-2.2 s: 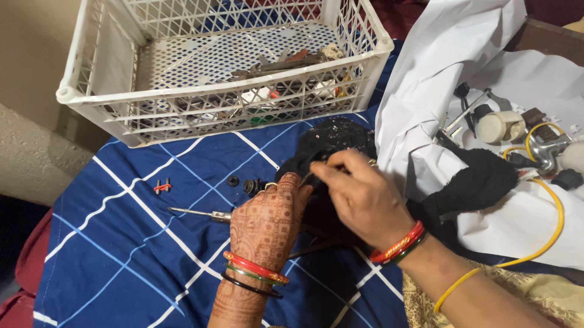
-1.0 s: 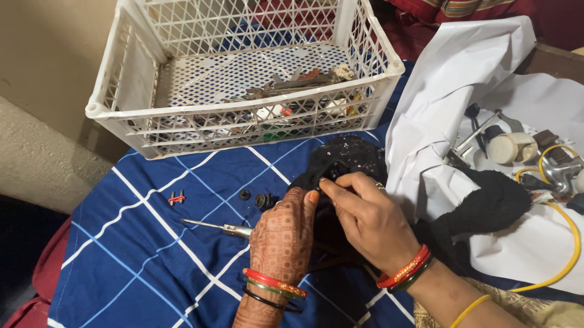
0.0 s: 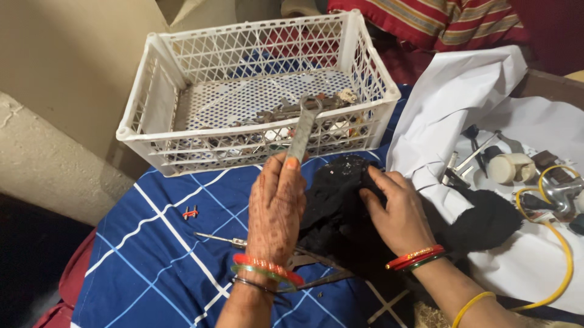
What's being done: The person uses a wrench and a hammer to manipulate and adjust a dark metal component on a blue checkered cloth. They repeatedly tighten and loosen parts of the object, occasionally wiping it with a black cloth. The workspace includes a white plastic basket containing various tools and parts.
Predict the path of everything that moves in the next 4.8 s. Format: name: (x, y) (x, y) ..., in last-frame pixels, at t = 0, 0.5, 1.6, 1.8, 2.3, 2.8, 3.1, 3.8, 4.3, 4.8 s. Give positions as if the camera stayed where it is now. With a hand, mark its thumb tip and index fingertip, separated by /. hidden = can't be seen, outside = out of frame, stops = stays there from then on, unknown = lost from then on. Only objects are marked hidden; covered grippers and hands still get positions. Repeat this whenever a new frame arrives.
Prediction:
flat silver ring wrench: (302, 133) (311, 108) (315, 105) stops
dark open-ended wrench: (307, 260) (307, 260) hidden hidden hidden (298, 266) (291, 266) (294, 256) (297, 246) (299, 240)
black speckled cloth: (339, 202) (340, 211) (352, 227) (355, 232) (349, 230) (344, 223) (343, 220) (341, 213) (343, 202) (344, 198)
left hand: (291, 162)/(304, 162) (298, 109)/(306, 121) (322, 271)/(316, 249) (324, 288)/(313, 261) (293, 274)/(290, 253) (294, 277)/(288, 246) (293, 273)/(280, 246) (286, 243)/(283, 240) (284, 229)/(290, 225) (272, 220)/(280, 217)
right hand: (363, 192)/(371, 167) (364, 203)/(359, 162) (361, 252)/(332, 218) (366, 271)/(328, 242) (372, 280)/(343, 255) (349, 278)/(326, 262) (339, 277)/(321, 260) (322, 261)/(324, 247) (315, 259)/(317, 245) (343, 250)/(335, 240)

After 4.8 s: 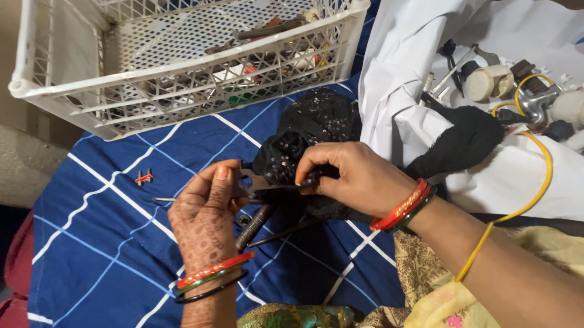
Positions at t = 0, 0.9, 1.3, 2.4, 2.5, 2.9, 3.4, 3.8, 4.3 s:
dark open-ended wrench: (260, 185) (264, 181) (258, 181) (263, 177) (270, 179) (256, 186) (275, 181) (279, 185) (292, 191)
black speckled cloth: (308, 130) (306, 137) (307, 135) (303, 135) (304, 135) (304, 141) (296, 138) (293, 140) (287, 137)
left hand: (223, 167)/(235, 163) (232, 169)/(245, 167) (243, 170)/(246, 168) (253, 172)/(256, 172) (272, 170)/(275, 174) (229, 168)/(256, 166) (243, 169)/(289, 174) (249, 169)/(297, 172) (244, 173)/(305, 167)
right hand: (314, 189)/(303, 180) (297, 195)/(294, 169) (291, 194)/(284, 169) (302, 177)/(304, 173) (306, 168)/(309, 166) (320, 139)/(319, 139) (289, 192)/(286, 173) (289, 187)/(286, 173) (289, 171)/(294, 157)

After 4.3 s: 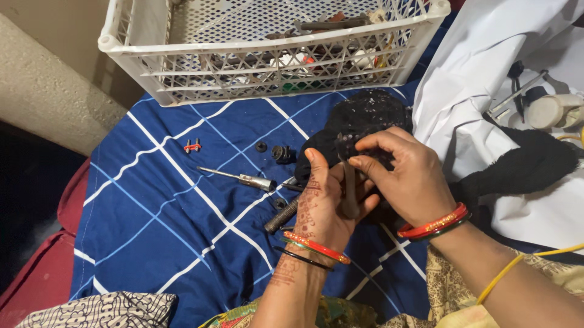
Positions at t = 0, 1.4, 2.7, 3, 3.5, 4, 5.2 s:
dark open-ended wrench: (349, 179) (353, 182) (345, 180) (356, 175) (356, 173) (344, 172) (329, 169)
left hand: (306, 154)/(364, 159) (340, 161)/(369, 167) (341, 166)/(353, 163) (352, 167)/(366, 156) (354, 169)/(368, 159) (344, 168)/(351, 157) (283, 157)/(330, 147)
right hand: (353, 159)/(359, 146) (365, 155)/(370, 145) (357, 166)/(356, 153) (372, 146)/(377, 133) (371, 146)/(376, 135) (361, 157)/(362, 146) (332, 200)/(325, 189)

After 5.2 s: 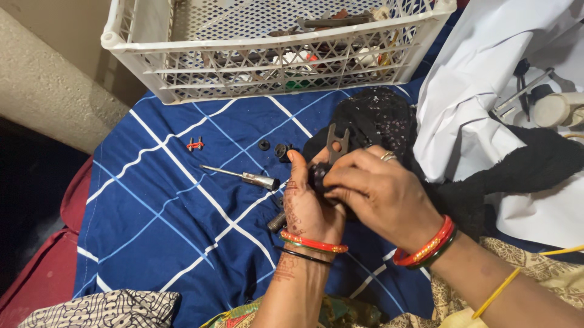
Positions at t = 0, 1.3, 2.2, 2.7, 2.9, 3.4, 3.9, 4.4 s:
dark open-ended wrench: (334, 163) (327, 158) (353, 159) (346, 156) (356, 157) (349, 155) (334, 156) (341, 154)
black speckled cloth: (367, 129) (384, 124) (379, 115) (377, 114) (375, 110) (377, 111) (385, 122) (382, 117)
left hand: (287, 151)/(335, 141) (268, 150)/(331, 130) (296, 150)/(357, 132) (286, 145)/(349, 129) (298, 146)/(361, 129) (288, 143)/(351, 125) (276, 148)/(339, 132) (283, 146)/(346, 128)
right hand: (338, 195)/(331, 184) (342, 194)/(341, 183) (363, 154)/(366, 141) (356, 163)/(356, 151) (366, 147)/(370, 135) (359, 159)/(360, 146) (342, 196)/(340, 182) (350, 180)/(346, 167)

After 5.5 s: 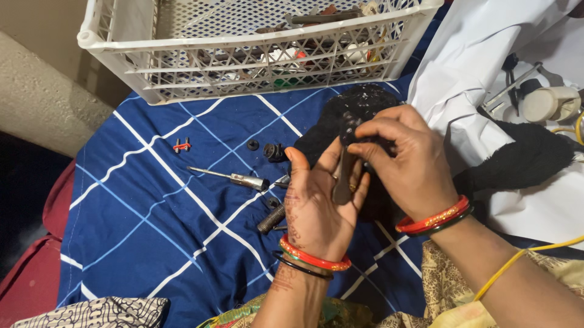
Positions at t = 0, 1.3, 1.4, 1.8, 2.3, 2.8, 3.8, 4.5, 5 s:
dark open-ended wrench: (345, 164) (341, 163) (342, 164) (324, 157) (327, 156) (350, 168) (328, 155) (322, 162) (329, 150)
black speckled cloth: (349, 117) (348, 115) (347, 115) (360, 124) (361, 121) (346, 118) (361, 120) (354, 124) (351, 120)
left hand: (286, 154)/(350, 137) (284, 152)/(349, 135) (283, 154)/(347, 137) (263, 154)/(328, 133) (266, 152)/(332, 130) (297, 154)/(356, 137) (271, 152)/(329, 135) (319, 161)/(327, 148) (301, 153)/(339, 145)
right hand: (356, 147)/(360, 132) (352, 151)/(356, 136) (353, 154)/(354, 140) (329, 198)/(327, 186) (334, 188)/(332, 175) (358, 147)/(361, 134) (334, 191)/(334, 177) (339, 171)/(335, 157) (339, 169)/(337, 158)

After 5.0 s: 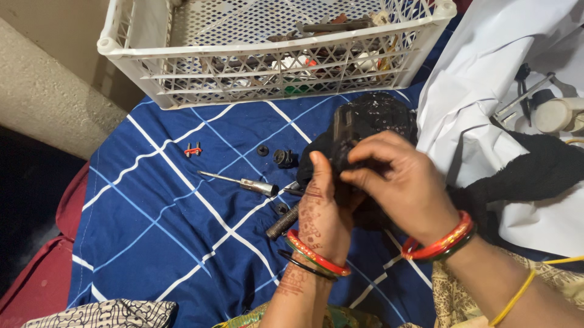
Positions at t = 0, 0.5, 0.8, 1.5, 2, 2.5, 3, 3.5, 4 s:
dark open-ended wrench: (340, 156) (327, 159) (344, 156) (361, 155) (359, 158) (347, 158) (345, 158) (353, 159) (364, 161)
black speckled cloth: (363, 126) (374, 134) (368, 126) (353, 133) (354, 132) (361, 127) (365, 124) (360, 126) (357, 129)
left hand: (313, 158)/(351, 151) (291, 161)/(334, 148) (309, 160)/(355, 146) (371, 170)/(370, 143) (364, 171)/(368, 149) (354, 165)/(363, 145) (353, 167)/(361, 147) (357, 169)/(358, 147) (368, 175)/(370, 149)
right hand: (350, 175)/(349, 164) (339, 206)/(334, 194) (354, 169)/(357, 155) (377, 149)/(383, 135) (372, 152)/(377, 138) (362, 165)/(360, 152) (363, 170)/(361, 155) (367, 160)/(366, 148) (380, 146)/(386, 131)

